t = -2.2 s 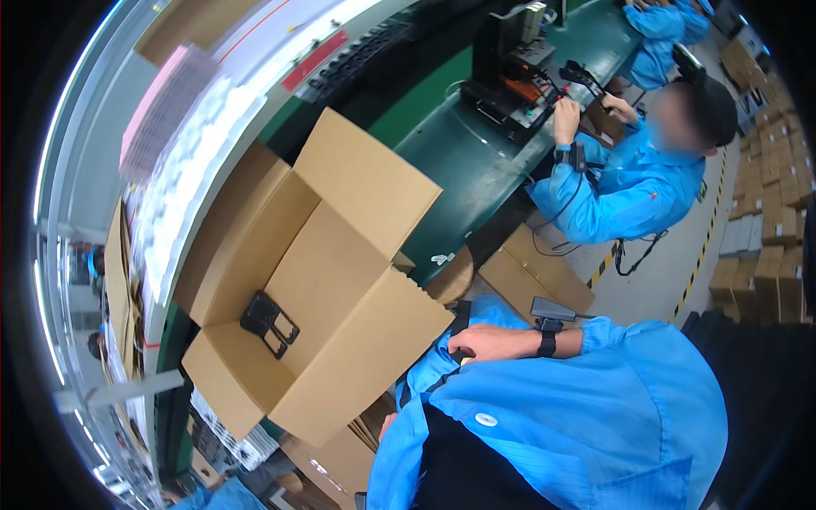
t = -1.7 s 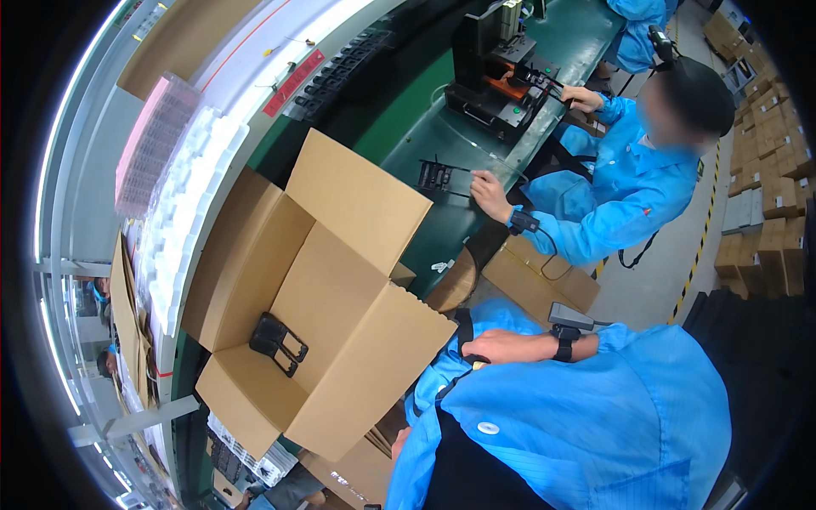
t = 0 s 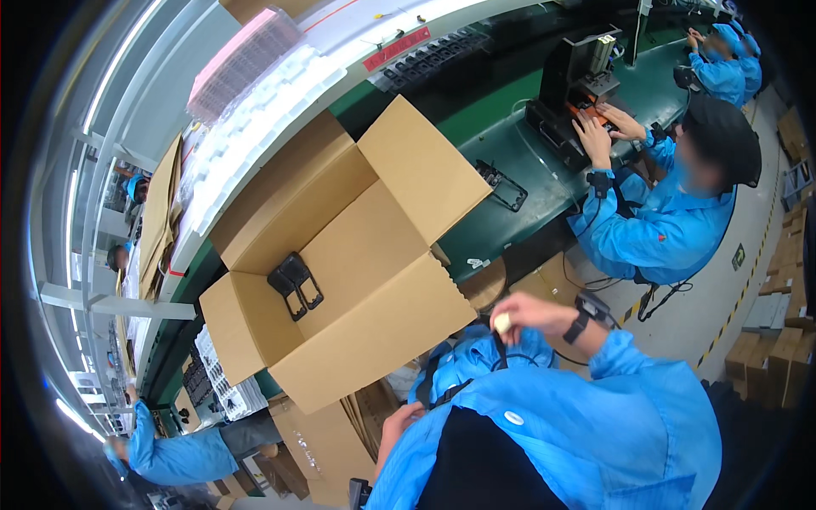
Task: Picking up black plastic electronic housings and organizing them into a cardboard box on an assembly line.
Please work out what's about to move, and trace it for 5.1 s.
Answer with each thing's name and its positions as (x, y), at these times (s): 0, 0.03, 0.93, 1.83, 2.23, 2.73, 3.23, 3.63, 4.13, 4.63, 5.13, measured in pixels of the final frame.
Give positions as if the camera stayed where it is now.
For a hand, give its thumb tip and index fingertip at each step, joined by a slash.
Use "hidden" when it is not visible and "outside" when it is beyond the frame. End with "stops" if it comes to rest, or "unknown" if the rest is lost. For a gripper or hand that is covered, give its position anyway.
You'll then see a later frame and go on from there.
black plastic housing: (501, 186) (501, 186) (501, 225) (461, 249) (324, 266) (349, 242) (359, 256) (361, 273) (307, 326) (244, 316) (230, 305)
left hand: (425, 422)/(425, 415) (426, 419)/(425, 412) (403, 425)/(400, 430) (433, 363)/(439, 355) (392, 348)/(399, 344) (354, 334)/(341, 317) (360, 334)/(351, 329) (356, 347)/(352, 338) (324, 348)/(311, 314) (281, 337)/(259, 311) (266, 329)/(243, 304)
right hand: (502, 325)/(494, 330) (504, 308)/(498, 315) (508, 246)/(509, 242) (468, 304)/(473, 294) (359, 307)/(356, 294) (369, 275)/(369, 266) (374, 284)/(375, 275) (377, 295)/(377, 288) (331, 348)/(336, 338) (312, 344)/(299, 333) (297, 336)/(293, 320)

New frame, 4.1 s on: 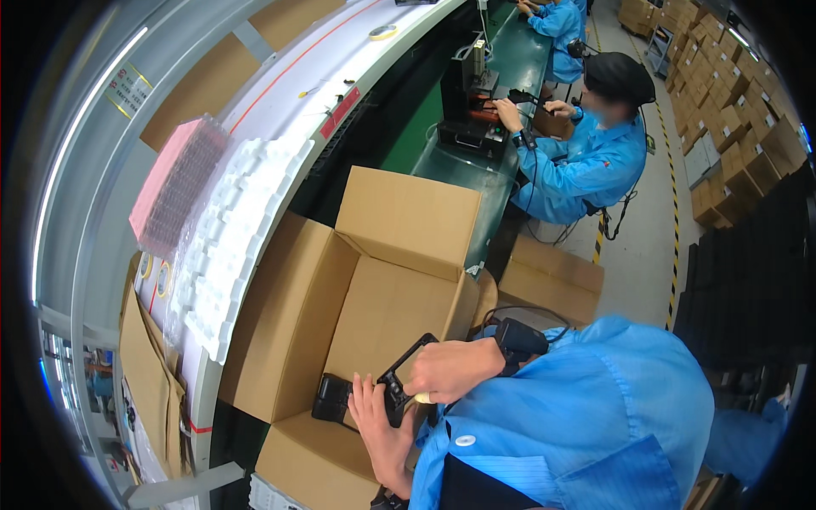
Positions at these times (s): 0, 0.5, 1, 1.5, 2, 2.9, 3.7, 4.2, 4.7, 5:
black plastic housing: (400, 382) (371, 387) (351, 391) (344, 385) (344, 384) (349, 382) (346, 354) (346, 373) (340, 366) (340, 366)
black plastic housing: hidden hidden hidden hidden hidden hidden hidden (455, 198) (473, 215) (512, 215)
left hand: (412, 409)/(382, 384) (380, 412)/(344, 399) (364, 412)/(326, 399) (359, 406)/(323, 396) (362, 404)/(323, 396) (356, 406)/(324, 393) (338, 367)/(328, 360) (326, 374)/(314, 358) (415, 359)/(416, 356) (421, 361)/(417, 355)
right hand: (425, 396)/(423, 386) (422, 390)/(405, 386) (403, 393)/(391, 379) (394, 382)/(360, 380) (389, 382)/(367, 368) (398, 381)/(392, 367) (446, 298)/(438, 291) (481, 226)/(477, 223) (477, 244)/(478, 242) (511, 231)/(515, 231)

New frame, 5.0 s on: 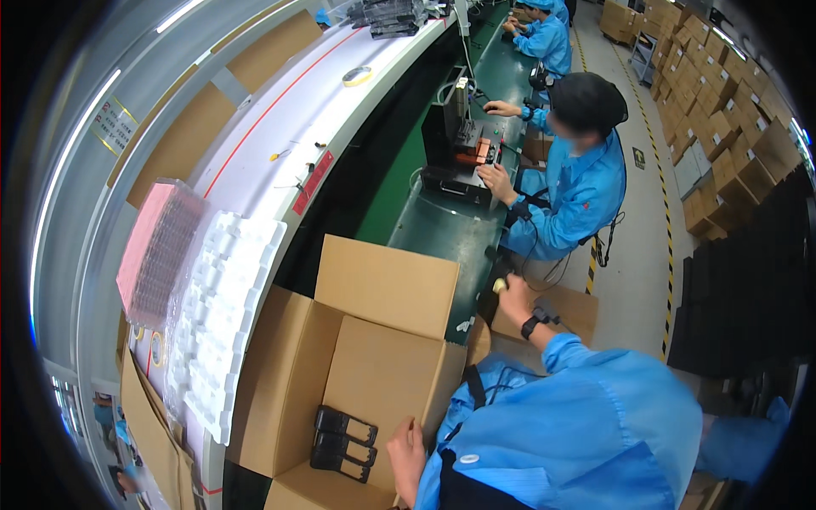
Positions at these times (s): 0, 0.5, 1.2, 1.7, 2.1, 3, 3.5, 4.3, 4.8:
black plastic housing: (502, 272) (392, 434) (368, 477) (367, 482) (342, 488) (335, 488) (342, 485) (355, 405) (354, 398)
left hand: (414, 425)/(411, 419) (388, 449)/(365, 419) (381, 491)/(356, 481) (382, 499)/(360, 487) (370, 509)/(344, 496) (368, 509)/(339, 497) (369, 502)/(344, 493) (341, 391)/(330, 380) (336, 396)/(323, 383)
right hand: (502, 285)/(505, 285) (432, 437)/(432, 430) (408, 474)/(409, 465) (408, 484)/(412, 470) (415, 476)/(407, 472) (400, 486)/(395, 474) (401, 484)/(400, 472) (424, 389)/(427, 381) (414, 390)/(420, 382)

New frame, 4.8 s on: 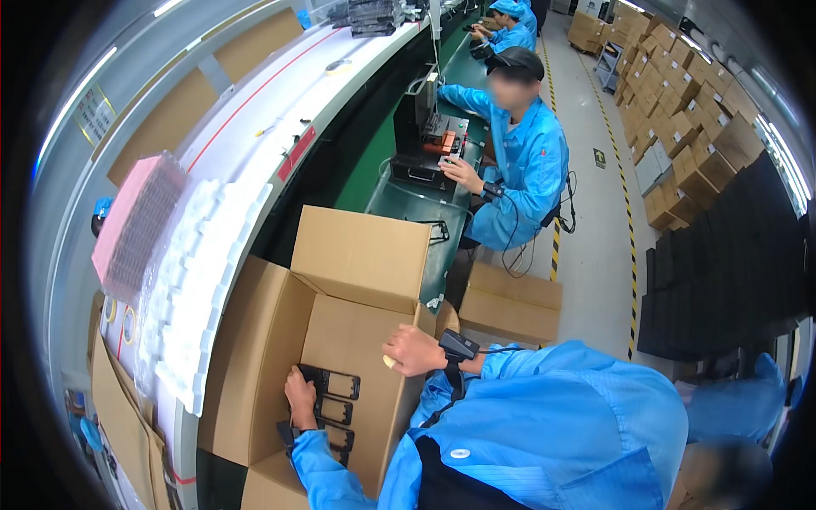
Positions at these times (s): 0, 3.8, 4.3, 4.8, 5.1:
right hand: (390, 362)/(396, 354) (400, 364)/(399, 356) (399, 364)/(396, 355) (427, 287)/(429, 287) (446, 246)/(446, 241)

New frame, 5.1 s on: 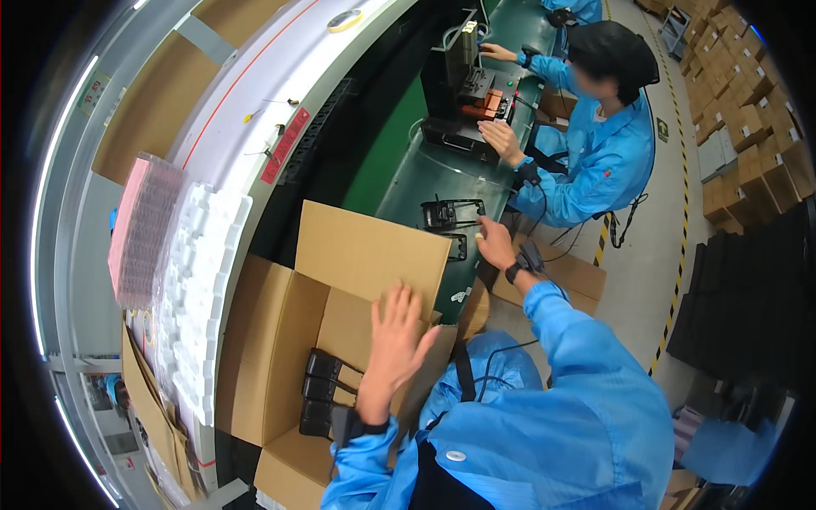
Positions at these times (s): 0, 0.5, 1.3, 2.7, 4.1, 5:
black plastic housing: (453, 247) (430, 247) (486, 239) (340, 461) (350, 487) (357, 473)
black plastic housing: (451, 213) (432, 218) (500, 223) (304, 437) (304, 457) (307, 443)
left hand: (429, 330)/(412, 302) (438, 320)/(427, 302) (415, 360)/(406, 338) (355, 471)/(331, 458) (356, 488)/(337, 483) (359, 496)/(347, 475)
right hand: (479, 233)/(481, 227) (450, 242)/(443, 231) (518, 256)/(514, 252) (380, 431)/(357, 421) (394, 454)/(365, 444) (397, 441)/(373, 435)

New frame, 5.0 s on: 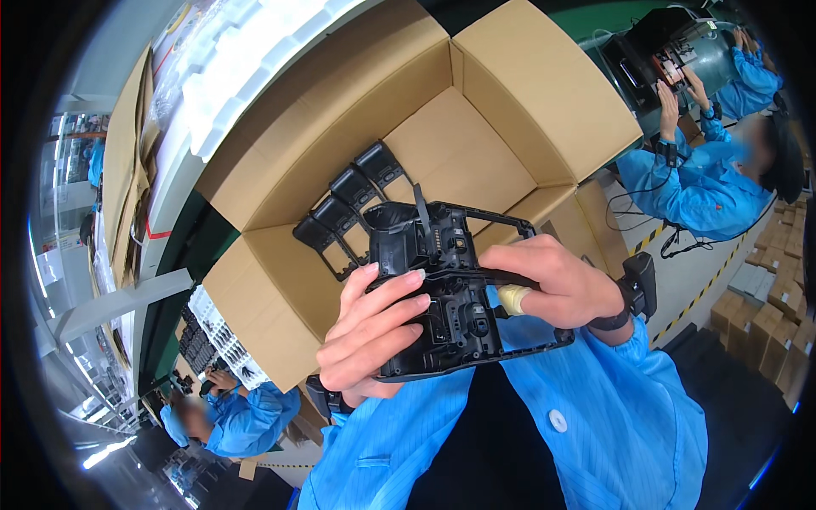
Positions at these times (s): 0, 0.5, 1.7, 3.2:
black plastic housing: (459, 328) (476, 295) (423, 153) hidden
black plastic housing: (442, 238) (452, 212) (548, 170) (435, 110)
left hand: (421, 366)/(412, 324) (450, 331)/(432, 300) (417, 140)/(407, 120) (417, 113)/(408, 104)
right hand: (513, 299)/(483, 276) (530, 273)/(495, 246) (592, 228)/(592, 220) (649, 140)/(644, 135)

